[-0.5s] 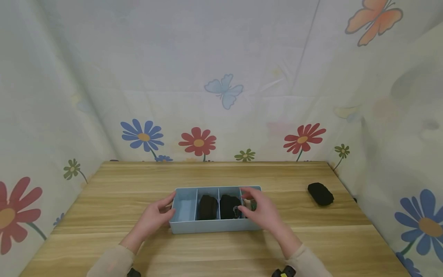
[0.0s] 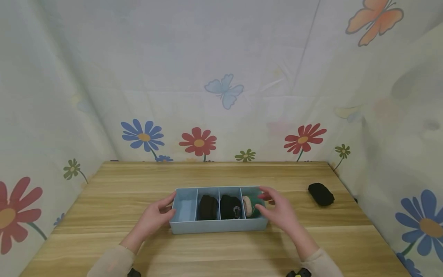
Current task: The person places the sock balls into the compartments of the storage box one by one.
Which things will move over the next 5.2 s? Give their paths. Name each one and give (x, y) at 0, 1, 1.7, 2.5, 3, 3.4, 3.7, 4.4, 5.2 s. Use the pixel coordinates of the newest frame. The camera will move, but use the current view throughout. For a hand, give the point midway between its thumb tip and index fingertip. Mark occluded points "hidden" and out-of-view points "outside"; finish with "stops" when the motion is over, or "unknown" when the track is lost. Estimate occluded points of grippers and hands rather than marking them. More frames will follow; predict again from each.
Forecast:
right hand: (252, 196) (282, 196) (298, 198) (307, 192) (307, 192) (306, 193) (307, 196) (308, 197) (303, 195)

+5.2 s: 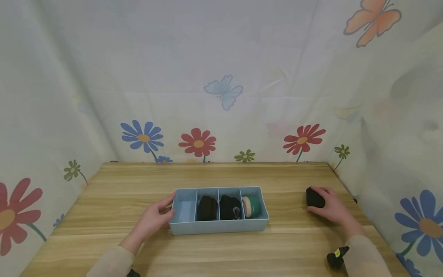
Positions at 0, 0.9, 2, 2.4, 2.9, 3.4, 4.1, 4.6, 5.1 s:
black sock ball: (316, 199) (302, 196) (277, 190) (266, 190) (249, 192) (231, 196) (209, 201) (195, 201) (186, 202)
right hand: (302, 196) (290, 193) (266, 188) (255, 188) (238, 191) (222, 195) (199, 201) (185, 200) (178, 200)

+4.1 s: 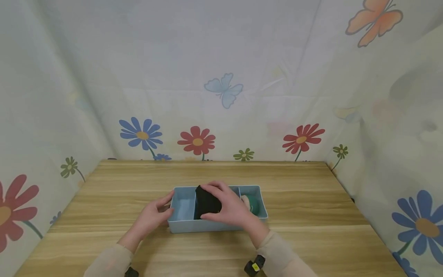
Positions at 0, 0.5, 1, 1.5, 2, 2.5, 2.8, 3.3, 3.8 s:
black sock ball: (208, 199) (195, 199) (185, 200) (182, 201) (181, 201) (183, 209) stops
right hand: (198, 199) (184, 198) (177, 198) (175, 198) (175, 198) (178, 198) (183, 200) (194, 202) (207, 200)

